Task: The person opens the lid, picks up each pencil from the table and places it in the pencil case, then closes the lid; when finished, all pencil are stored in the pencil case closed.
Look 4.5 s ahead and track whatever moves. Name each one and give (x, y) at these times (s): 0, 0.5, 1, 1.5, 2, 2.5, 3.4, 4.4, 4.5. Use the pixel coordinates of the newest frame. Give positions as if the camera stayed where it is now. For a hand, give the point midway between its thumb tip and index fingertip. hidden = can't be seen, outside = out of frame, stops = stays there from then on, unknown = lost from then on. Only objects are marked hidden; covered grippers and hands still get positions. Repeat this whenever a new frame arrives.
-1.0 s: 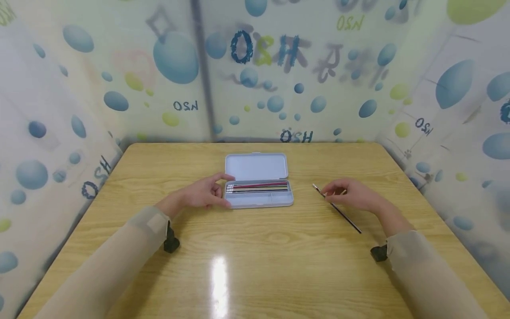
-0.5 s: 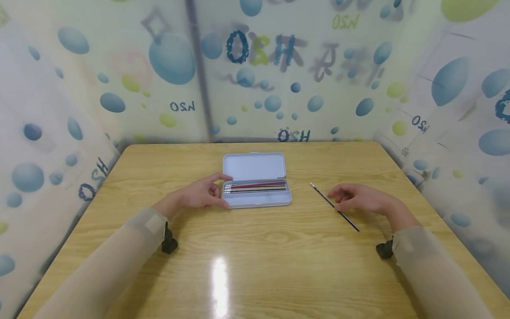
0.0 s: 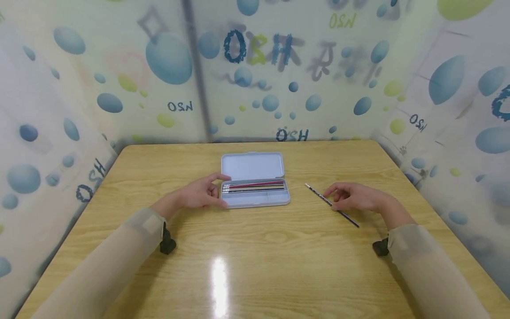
dark pencil with white eraser: (332, 206) (332, 202) (332, 201) (331, 191) (323, 178) (304, 175) (252, 183) stops
right hand: (323, 202) (325, 201) (324, 199) (329, 193) (322, 182) (305, 178) (261, 183) stops

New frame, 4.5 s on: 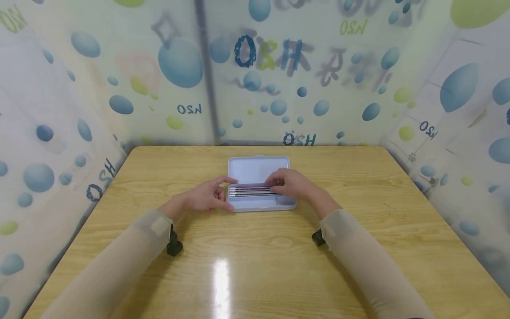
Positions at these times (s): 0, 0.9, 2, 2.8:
left hand: (231, 194) (225, 180) (226, 163) (225, 161)
right hand: (265, 188) (296, 176) (285, 165) (286, 163)

